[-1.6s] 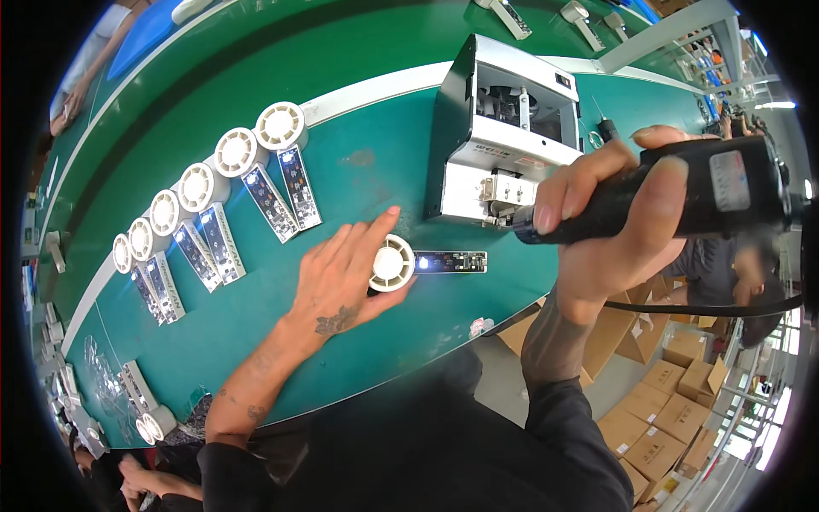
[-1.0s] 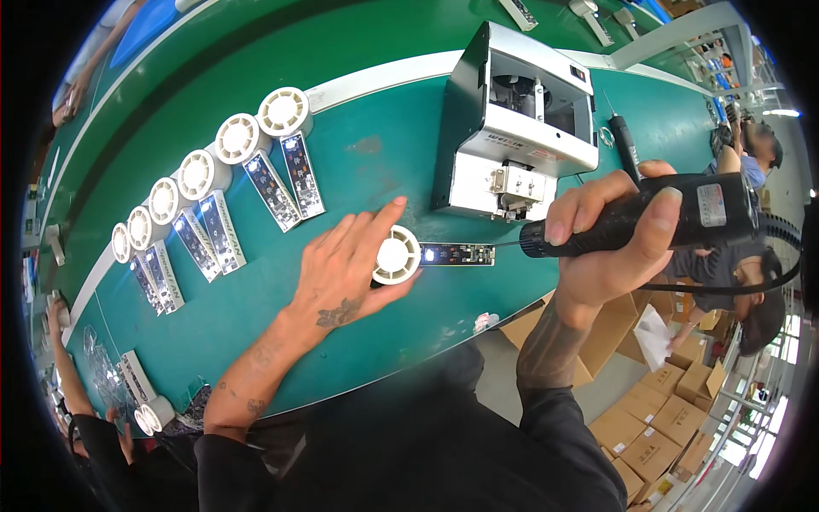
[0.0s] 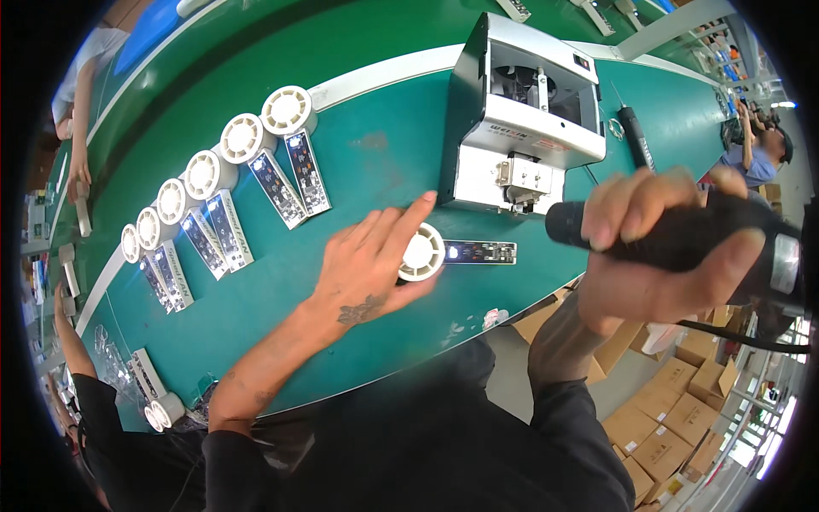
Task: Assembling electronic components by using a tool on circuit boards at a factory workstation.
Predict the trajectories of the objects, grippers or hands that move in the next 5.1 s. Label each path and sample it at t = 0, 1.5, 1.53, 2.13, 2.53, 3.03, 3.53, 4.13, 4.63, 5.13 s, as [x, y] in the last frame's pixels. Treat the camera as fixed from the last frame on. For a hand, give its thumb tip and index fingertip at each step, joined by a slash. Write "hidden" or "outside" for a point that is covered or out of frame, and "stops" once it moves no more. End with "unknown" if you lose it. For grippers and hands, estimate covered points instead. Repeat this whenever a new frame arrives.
black electric screwdriver: [685, 241] [681, 254] [691, 250] [652, 221] [626, 231] [613, 264] [674, 276] [590, 257] [592, 245] [581, 259]
white handheld fan with exposed circuit board: [439, 252] [456, 252] [457, 252] [453, 253] [453, 252] [450, 251] [453, 252] [273, 30] stops
white handheld fan with exposed circuit board: [512, 6] [512, 6] [512, 6] [512, 6] [512, 6] [512, 6] [512, 6] [512, 6] [512, 6] outside
left hand: [425, 270]/[427, 192] [437, 270]/[445, 189] [438, 270]/[447, 189] [438, 270]/[446, 188] [438, 270]/[444, 187] [436, 271]/[442, 195] [423, 288]/[448, 239] [278, 62]/[254, 38] outside [283, 65]/[282, 20]
right hand: [754, 254]/[709, 153] [738, 273]/[673, 154] [762, 271]/[706, 145] [705, 204]/[642, 120] [657, 230]/[612, 144] [631, 279]/[599, 185] [691, 297]/[653, 236] [623, 237]/[603, 226] [625, 227]/[604, 219] [611, 241]/[597, 211]

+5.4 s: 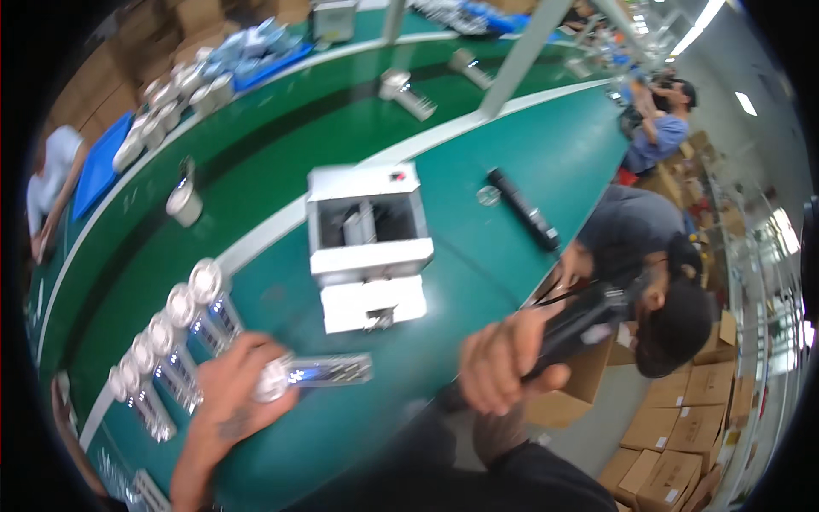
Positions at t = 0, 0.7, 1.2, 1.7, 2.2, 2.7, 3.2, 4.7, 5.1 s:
black electric screwdriver: [550, 339] [459, 265] [482, 331] [486, 346] [465, 354] [449, 312] [471, 303] [429, 291] [379, 315]
white handheld fan with exposed circuit board: [294, 375] [341, 376] [341, 372] [340, 371] [341, 373] [339, 371] [340, 372] [345, 365] [345, 365]
left hand: [291, 391]/[279, 357] [341, 388]/[327, 342] [343, 382]/[345, 358] [343, 384]/[344, 358] [344, 385]/[346, 359] [344, 385]/[343, 358] [344, 385]/[343, 359] [349, 379]/[346, 349] [348, 378]/[340, 338]
right hand: [567, 369]/[528, 356] [380, 251]/[405, 240] [464, 300]/[468, 279] [458, 325]/[470, 311] [474, 338]/[472, 294] [412, 269]/[421, 270] [452, 263]/[452, 269] [380, 245]/[396, 247] [330, 277]/[341, 281]

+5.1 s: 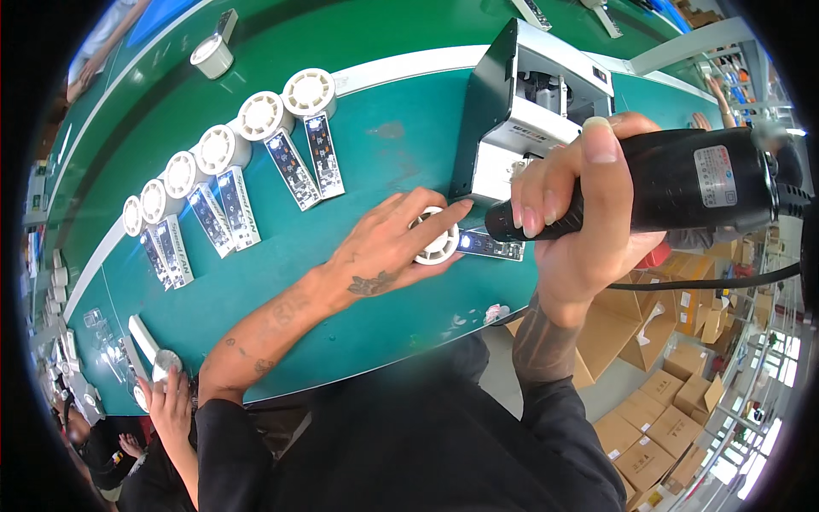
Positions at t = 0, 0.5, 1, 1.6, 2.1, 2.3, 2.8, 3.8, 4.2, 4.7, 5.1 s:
black electric screwdriver: [633, 189] [624, 182] [695, 182] [635, 230] [630, 231] [621, 230] [611, 252] [575, 257] [578, 257] [699, 256] [689, 200]
white handheld fan with exposed circuit board: [454, 238] [455, 237] [452, 238] [453, 238] [452, 238] [454, 238] [453, 235] [265, 5] stops
white handheld fan with exposed circuit board: [316, 120] [316, 120] [316, 120] [316, 120] [316, 120] [316, 120] [316, 120] [316, 120] [339, 130] [427, 215] [429, 223]
left hand: [447, 255]/[470, 204] [447, 254]/[469, 204] [444, 256]/[467, 205] [447, 254]/[470, 206] [448, 254]/[470, 206] [448, 254]/[470, 206] [444, 253]/[472, 211] [286, 25]/[248, 7] [356, 126]/[330, 99] [411, 180]/[414, 193] [405, 184]/[422, 206]
right hand: [599, 121]/[592, 133] [564, 122]/[575, 149] [701, 114]/[688, 110] [600, 165]/[598, 176] [600, 171]/[601, 173] [597, 174]/[601, 172] [590, 209]/[594, 202] [603, 235]/[593, 227] [608, 233]/[595, 226] [739, 249]/[719, 203] [674, 134]/[663, 143]

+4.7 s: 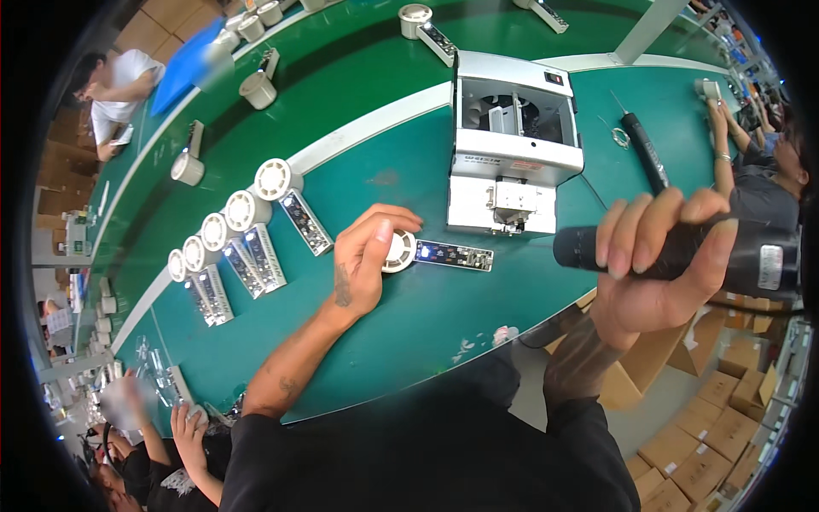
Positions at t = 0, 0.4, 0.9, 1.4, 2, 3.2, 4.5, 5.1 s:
black electric screwdriver: [678, 252] [642, 192] [610, 236] [609, 252] [602, 273] [607, 197] [620, 182] [541, 195]
white handheld fan with exposed circuit board: [417, 252] [418, 258] [418, 258] [418, 257] [418, 257] [416, 261] [435, 269] [431, 268]
left hand: [401, 223]/[411, 233] [398, 227]/[421, 243] [404, 227]/[426, 243] unknown
right hand: [730, 231]/[691, 184] [604, 124]/[606, 138] [597, 190]/[595, 177] [599, 209]/[603, 193] [571, 245]/[597, 225] [592, 145]/[584, 155] [618, 104]/[604, 125] [495, 137]/[501, 149]

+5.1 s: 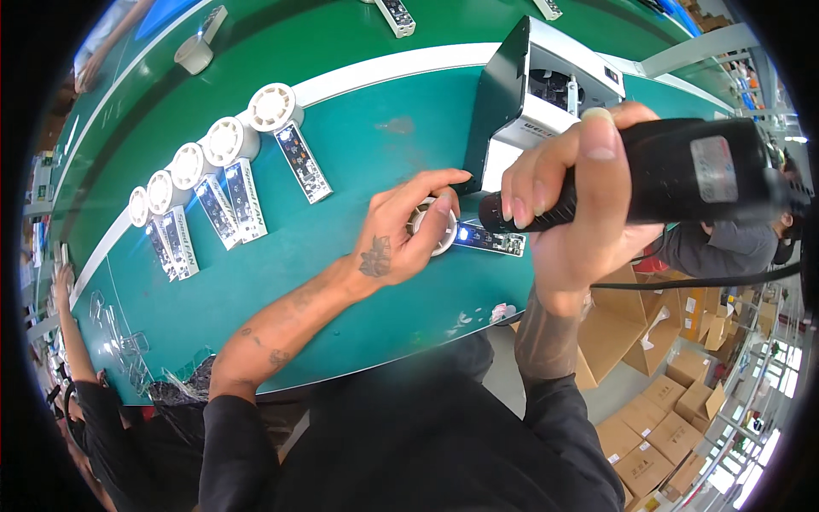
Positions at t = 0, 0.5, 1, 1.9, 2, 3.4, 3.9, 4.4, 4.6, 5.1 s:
black electric screwdriver: [630, 182] [619, 178] [682, 178] [622, 238] [620, 237] [641, 248] [590, 251] [591, 249] [604, 259] [723, 204]
white handheld fan with exposed circuit board: [456, 232] [456, 232] [450, 235] [454, 234] [454, 235] [440, 241] [199, 59] [187, 67] stops
white handheld fan with exposed circuit board: [393, 13] [393, 13] [393, 13] [393, 13] [393, 13] [393, 13] [393, 13] [304, 8] outside [429, 225]
left hand: [447, 198]/[465, 175] [449, 200]/[466, 182] [444, 201]/[461, 182] [451, 203]/[465, 185] [452, 203]/[466, 185] [419, 255]/[432, 229] [220, 71]/[196, 68] [290, 24]/outside [274, 48]/[291, 2] [401, 245]/[410, 200]
right hand: [601, 112]/[593, 124] [554, 118]/[563, 150] [706, 99]/[676, 117] [621, 175]/[611, 164] [623, 179]/[613, 165] [691, 234]/[677, 216] [628, 234]/[617, 225] [632, 235]/[617, 218] [645, 245]/[631, 223] [757, 224]/[716, 121]

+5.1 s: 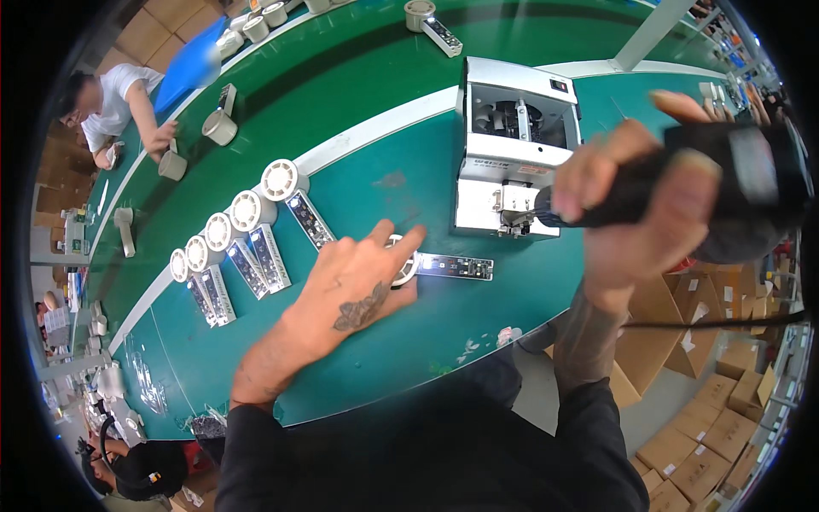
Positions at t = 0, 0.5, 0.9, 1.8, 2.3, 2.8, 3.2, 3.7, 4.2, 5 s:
black electric screwdriver: [665, 182] [625, 235] [600, 248] [626, 198] [609, 219] [612, 225] [604, 223] [628, 249] [612, 188] [523, 180]
white handheld fan with exposed circuit board: [421, 264] [426, 265] [429, 266] [430, 267] [434, 266] [434, 267] [434, 267] [434, 266] [448, 268] [448, 267]
left hand: [403, 283]/[404, 244] [411, 281]/[407, 253] [412, 280]/[407, 256] [420, 283]/[406, 264] stops
right hand: [702, 189]/[647, 95] [645, 223]/[604, 157] [622, 248]/[589, 188] [718, 188]/[644, 96] [650, 191]/[603, 145] [671, 216]/[609, 156] [659, 205]/[597, 156] [706, 260]/[635, 166] [636, 150]/[585, 104] [489, 155]/[484, 133]

